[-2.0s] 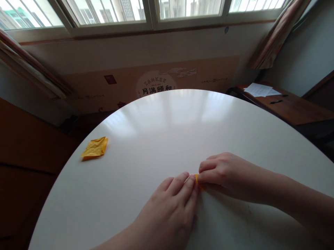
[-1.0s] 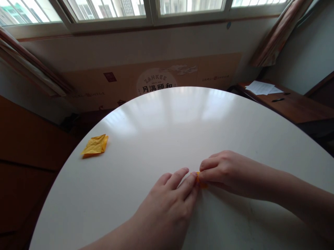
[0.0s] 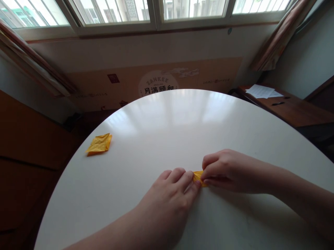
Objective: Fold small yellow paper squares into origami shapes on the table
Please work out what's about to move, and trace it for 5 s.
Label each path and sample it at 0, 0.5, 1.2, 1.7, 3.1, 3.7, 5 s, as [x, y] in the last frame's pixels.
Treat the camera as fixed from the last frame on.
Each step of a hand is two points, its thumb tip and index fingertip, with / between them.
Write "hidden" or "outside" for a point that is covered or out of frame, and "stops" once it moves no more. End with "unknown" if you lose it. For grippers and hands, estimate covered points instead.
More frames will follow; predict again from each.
small folded yellow origami paper: [199, 178] [198, 178] [197, 176] [201, 179] [197, 177] [194, 179] [209, 132]
left hand: [189, 203]/[202, 186] [188, 203]/[203, 185] [197, 205]/[203, 185] [199, 207]/[204, 190] [181, 183]/[190, 176] [173, 159]/[176, 154] [157, 142]/[161, 141]
right hand: [207, 180]/[206, 185] [203, 177]/[203, 183] [206, 176]/[205, 183] [204, 174]/[207, 183] [207, 171]/[203, 174] [197, 181]/[186, 170] [207, 127]/[205, 131]

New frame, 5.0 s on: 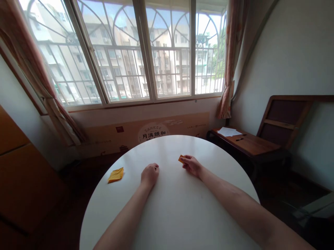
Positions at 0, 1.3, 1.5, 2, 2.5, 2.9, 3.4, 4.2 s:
small folded yellow origami paper: [182, 159] [175, 168] stops
left hand: [156, 168]/[158, 168] [171, 164]/[174, 170] [174, 165]/[175, 172] [175, 167]/[175, 173] [176, 166]/[177, 173] [176, 167]/[177, 173] [176, 167]/[176, 173] [177, 170]/[177, 174]
right hand: [180, 156]/[180, 159] [176, 166]/[177, 171] [177, 165]/[177, 170] [176, 164]/[178, 170] [175, 164]/[176, 170] stops

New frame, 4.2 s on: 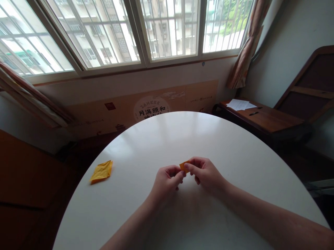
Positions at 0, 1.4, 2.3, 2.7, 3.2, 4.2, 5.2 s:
small folded yellow origami paper: [185, 167] [184, 166] [185, 170] [185, 172] [185, 172] [187, 174] [185, 175]
left hand: [187, 172]/[187, 176] [186, 170]/[184, 176] [183, 169]/[181, 172] [182, 168]/[183, 172] [186, 168]/[184, 171] [184, 169]/[182, 171] [184, 172]/[185, 175]
right hand: [184, 165]/[183, 169] [184, 168]/[183, 172] [182, 170]/[185, 175] [184, 170]/[185, 176] [184, 170]/[182, 176] [185, 166]/[186, 174] [184, 170]/[187, 176]

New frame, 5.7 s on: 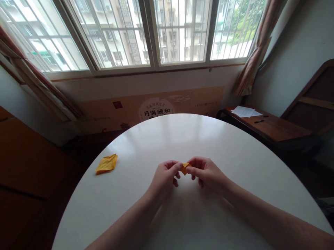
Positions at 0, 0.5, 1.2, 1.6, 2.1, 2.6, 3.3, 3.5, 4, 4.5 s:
small folded yellow origami paper: [185, 169] [185, 170] [185, 169] [184, 172] [188, 178] [191, 182] stops
left hand: [184, 164]/[185, 169] [186, 165]/[187, 170] [189, 167]/[188, 172] [185, 165]/[186, 173] [191, 172]/[187, 176] [193, 178]/[187, 180] [191, 177]/[186, 178] stops
right hand: [185, 169]/[185, 169] [184, 169]/[187, 174] [184, 169]/[190, 175] [184, 169]/[187, 171] [188, 174]/[190, 176] [190, 179]/[191, 180] [194, 179]/[192, 178] stops

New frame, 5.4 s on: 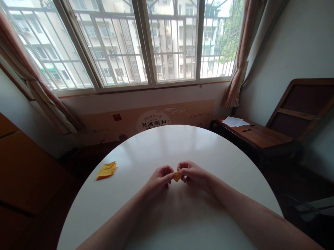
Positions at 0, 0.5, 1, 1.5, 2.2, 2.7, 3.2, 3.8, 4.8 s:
small folded yellow origami paper: [177, 176] [176, 174] [173, 171] [172, 170] [172, 167] [172, 167] [173, 169] stops
left hand: [178, 174]/[174, 176] [177, 173]/[175, 177] [175, 169]/[172, 175] [172, 165]/[171, 173] [168, 167]/[171, 165] [169, 166]/[171, 168] [169, 169]/[173, 168] [174, 170]/[174, 170] [173, 169]/[175, 169]
right hand: [179, 173]/[179, 173] [177, 171]/[178, 171] [172, 172]/[175, 174] [171, 169]/[175, 174] [172, 162]/[175, 171] stops

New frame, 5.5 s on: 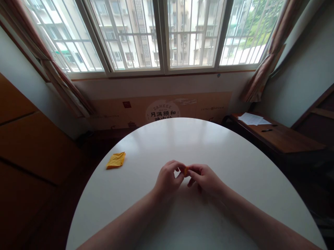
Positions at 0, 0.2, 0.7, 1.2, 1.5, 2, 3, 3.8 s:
left hand: [183, 172]/[187, 172] [183, 172]/[186, 172] [183, 172]/[184, 175] [181, 172]/[185, 165] [185, 171]/[185, 170] [185, 171]/[185, 171] [190, 173]/[187, 169] [186, 169]/[179, 172]
right hand: [186, 171]/[182, 174] [185, 172]/[181, 174] [185, 171]/[185, 176] [189, 171]/[189, 176] [189, 172]/[190, 176] [186, 172]/[187, 169] [187, 169]/[189, 171] [186, 172]/[186, 169]

